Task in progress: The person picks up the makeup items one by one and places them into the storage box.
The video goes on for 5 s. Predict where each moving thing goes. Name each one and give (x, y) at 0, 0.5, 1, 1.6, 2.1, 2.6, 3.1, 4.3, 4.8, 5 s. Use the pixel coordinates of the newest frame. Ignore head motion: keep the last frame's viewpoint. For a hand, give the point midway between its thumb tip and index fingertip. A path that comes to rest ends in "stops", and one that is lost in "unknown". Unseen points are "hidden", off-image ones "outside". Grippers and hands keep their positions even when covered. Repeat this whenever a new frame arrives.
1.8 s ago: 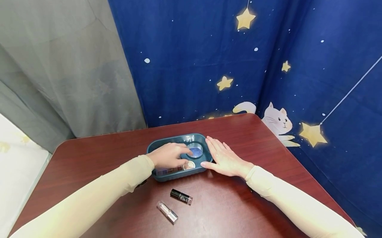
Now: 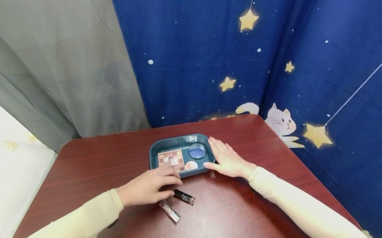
silver lipstick tube: (170, 212) (170, 212) (170, 212) (172, 216) (172, 216) (176, 208) (178, 196) (177, 160) (176, 154) (177, 154)
left hand: (174, 190) (171, 206) (170, 217) (168, 220) (168, 219) (173, 210) (175, 199) (174, 164) (173, 157) (173, 156)

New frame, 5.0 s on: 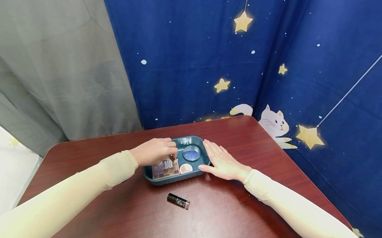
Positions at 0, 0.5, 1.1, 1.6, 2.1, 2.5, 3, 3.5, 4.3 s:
silver lipstick tube: (172, 157) (178, 155) stops
left hand: (167, 159) (174, 156) (179, 157) stops

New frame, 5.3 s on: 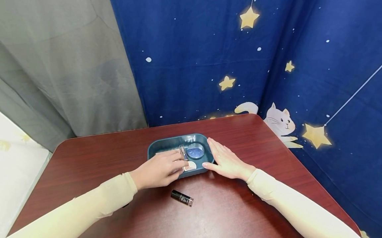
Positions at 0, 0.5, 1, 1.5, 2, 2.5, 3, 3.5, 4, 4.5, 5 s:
black lipstick tube: (182, 198) (182, 198) (182, 198) (182, 198) (189, 203) (188, 203) (186, 197) (184, 191) (180, 176) (176, 164) (175, 165)
left hand: (182, 170) (185, 185) (186, 197) (186, 203) (186, 204) (185, 205) (184, 200) (185, 193) (182, 179) (178, 167) (176, 168)

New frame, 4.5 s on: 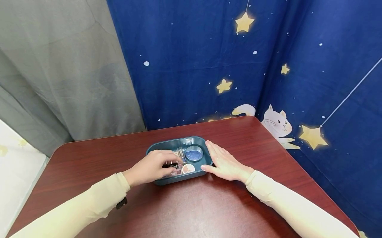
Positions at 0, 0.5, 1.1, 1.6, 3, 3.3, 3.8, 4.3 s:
left hand: (177, 169) (175, 170) (172, 174) (171, 176) (174, 168) (175, 163) (174, 160) (167, 158)

